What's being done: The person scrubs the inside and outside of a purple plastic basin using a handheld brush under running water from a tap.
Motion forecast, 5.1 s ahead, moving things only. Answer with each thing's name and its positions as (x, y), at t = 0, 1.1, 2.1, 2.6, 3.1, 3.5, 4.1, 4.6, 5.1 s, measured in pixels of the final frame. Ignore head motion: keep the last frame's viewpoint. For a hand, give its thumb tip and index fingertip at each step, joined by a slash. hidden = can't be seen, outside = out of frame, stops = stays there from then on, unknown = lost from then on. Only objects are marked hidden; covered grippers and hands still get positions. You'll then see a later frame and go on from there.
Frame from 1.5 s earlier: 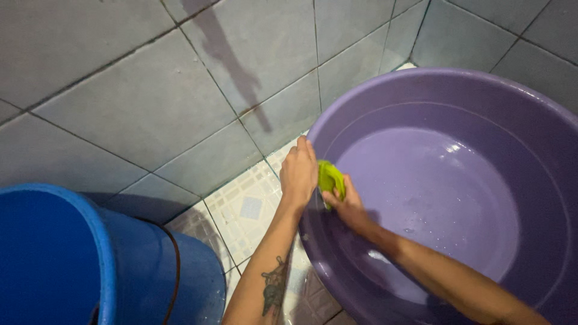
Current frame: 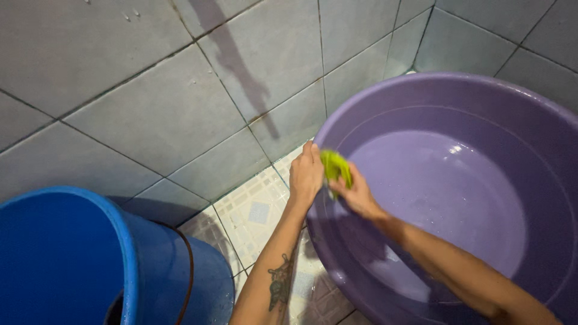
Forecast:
lime green scrub brush: (336, 170) (361, 99) (344, 125) (341, 150) (343, 162) (378, 103) (378, 92) (380, 111) (349, 133)
purple plastic basin: (447, 204) (470, 201) (458, 198) (448, 201) (446, 189) (450, 187) (452, 185) (450, 191) (448, 194)
left hand: (313, 146)/(312, 142) (329, 181)/(325, 175) (313, 167)/(297, 156) (317, 141)/(313, 148) (320, 139)/(315, 147) (321, 142)/(316, 150) (321, 145)/(317, 154) (324, 153)/(317, 160) (325, 154)/(317, 161)
right hand: (330, 186)/(335, 169) (353, 115)/(369, 88) (335, 126)/(347, 112) (335, 160)/(344, 148) (341, 168)/(350, 154) (365, 108)/(382, 101) (367, 98)/(382, 88) (369, 114)/(390, 106) (344, 142)/(353, 127)

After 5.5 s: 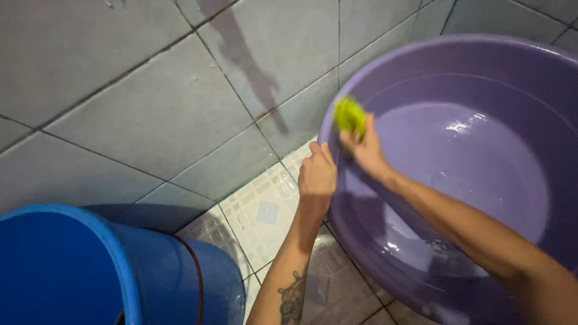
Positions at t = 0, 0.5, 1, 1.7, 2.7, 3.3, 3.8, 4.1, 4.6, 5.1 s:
lime green scrub brush: (350, 120) (345, 96) (323, 187) (372, 113) (359, 83) (363, 91) (360, 116) (365, 109) (368, 95) (372, 88)
purple plastic basin: (465, 177) (465, 180) (456, 186) (463, 188) (455, 171) (454, 172) (459, 172) (456, 176) stops
left hand: (326, 145)/(318, 153) (326, 166)/(322, 173) (279, 172)/(320, 173) (310, 188)/(306, 181) (312, 112)/(311, 107) (312, 114)/(311, 108) stops
right hand: (344, 134)/(354, 121) (341, 106)/(350, 90) (320, 200)/(320, 175) (362, 122)/(377, 106) (349, 95)/(369, 82) (354, 100)/(373, 88) (357, 111)/(365, 110) (361, 105)/(368, 103) (358, 93)/(368, 88) (358, 92)/(384, 82)

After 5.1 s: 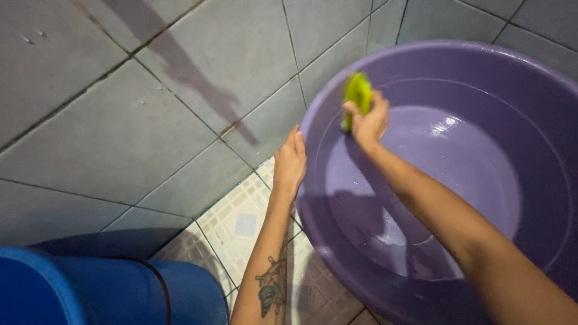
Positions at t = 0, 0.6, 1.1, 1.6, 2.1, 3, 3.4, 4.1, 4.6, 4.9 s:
lime green scrub brush: (357, 99) (350, 88) (325, 144) (331, 139) (323, 135) (310, 110) (338, 74) (316, 168) (317, 188) (339, 116)
purple plastic basin: (439, 182) (437, 182) (438, 181) (437, 179) (450, 188) (447, 193) (439, 192) (433, 199) (433, 193) (434, 198)
left hand: (298, 132)/(296, 126) (297, 133)/(295, 127) (295, 132)/(294, 126) (297, 134)/(296, 127) (297, 163)/(310, 159) (303, 167)/(303, 179) (289, 183)/(298, 191) (286, 144)/(286, 147) stops
right hand: (344, 104)/(369, 92) (338, 98)/(361, 80) (319, 157)/(328, 143) (327, 153)/(338, 137) (323, 149)/(327, 125) (304, 130)/(316, 102) (328, 91)/(350, 66) (314, 179)/(322, 161) (316, 187)/(321, 172) (331, 117)/(344, 111)

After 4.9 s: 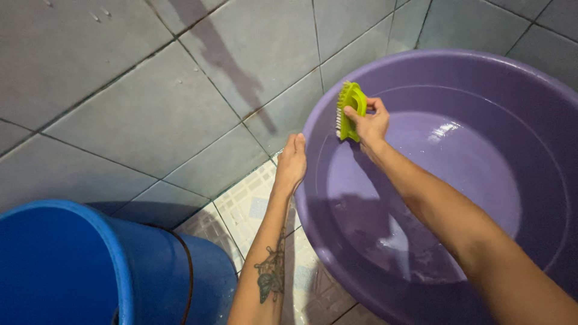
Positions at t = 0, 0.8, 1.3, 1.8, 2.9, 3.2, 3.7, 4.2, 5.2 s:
lime green scrub brush: (350, 111) (328, 138) (355, 124) (311, 135) (353, 75) (386, 80) (331, 166) (363, 113) (308, 128)
purple plastic basin: (439, 188) (441, 183) (438, 187) (438, 184) (444, 186) (444, 181) (443, 173) (447, 181) (443, 184)
left hand: (299, 135)/(302, 141) (298, 138)/(303, 143) (298, 140)/(303, 147) (286, 140)/(297, 141) (311, 192)/(316, 208) (305, 148)/(292, 143) (309, 115)/(307, 111) (319, 147)/(305, 132) (310, 150)/(298, 138)
right hand: (343, 111)/(356, 106) (327, 146)/(337, 135) (350, 117)/(364, 117) (315, 146)/(318, 123) (351, 84)/(361, 65) (379, 79)/(398, 70) (329, 173)/(335, 155) (354, 122)/(369, 118) (310, 141)/(314, 114)

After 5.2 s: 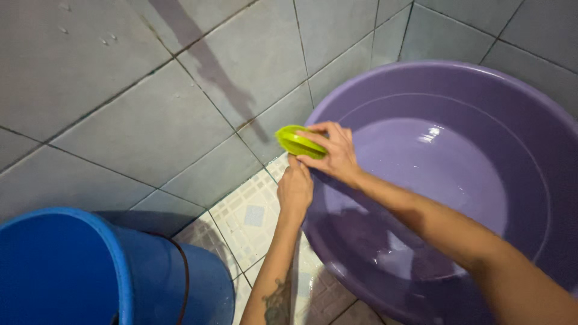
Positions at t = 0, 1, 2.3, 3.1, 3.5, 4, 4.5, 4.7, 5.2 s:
lime green scrub brush: (301, 142) (321, 145) (321, 166) (318, 173) (367, 94) (317, 166) (311, 126) (290, 113) (293, 117)
purple plastic basin: (435, 193) (439, 198) (428, 195) (431, 195) (422, 193) (431, 188) (451, 207) stops
left hand: (304, 163)/(292, 151) (308, 131)/(294, 124) (301, 163)/(287, 158) (304, 130)/(298, 119) (301, 157)/(286, 136) (296, 160)/(281, 140) (234, 54)/(233, 45) outside outside
right hand: (303, 154)/(306, 128) (314, 155)/(327, 131) (320, 175)/(328, 165) (313, 187)/(320, 159) (351, 103)/(375, 90) (312, 171)/(319, 152) (311, 116)/(312, 116) (289, 94)/(286, 98) (292, 93)/(285, 106)

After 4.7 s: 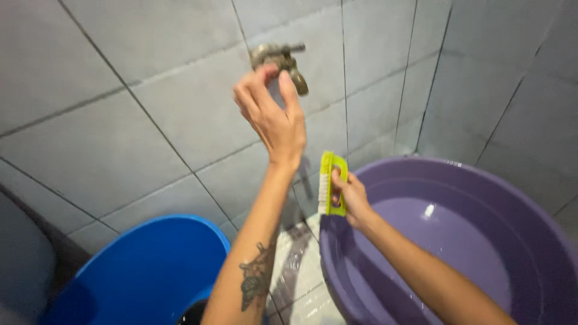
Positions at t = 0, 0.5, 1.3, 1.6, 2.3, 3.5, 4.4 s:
lime green scrub brush: (333, 184) (336, 186) (337, 186) (336, 198) (349, 198) (348, 232) (336, 252)
purple plastic basin: (447, 257) (447, 257) (447, 257) (447, 257) (447, 257) (454, 259) (430, 265)
brass wall tap: (280, 63) (296, 59) (282, 39) (282, 39) hidden hidden hidden
left hand: (284, 78)/(276, 73) (311, 43)/(300, 43) (326, 141)/(334, 136) (344, 156)/(345, 161) (342, 190)/(340, 188) (338, 190)/(335, 194) (334, 186)/(330, 197)
right hand: (335, 171)/(332, 174) (338, 171)/(332, 178) (339, 180)/(330, 175) (341, 189)/(332, 187) (354, 194)/(344, 190) (351, 226)/(353, 223) (334, 252)/(340, 249)

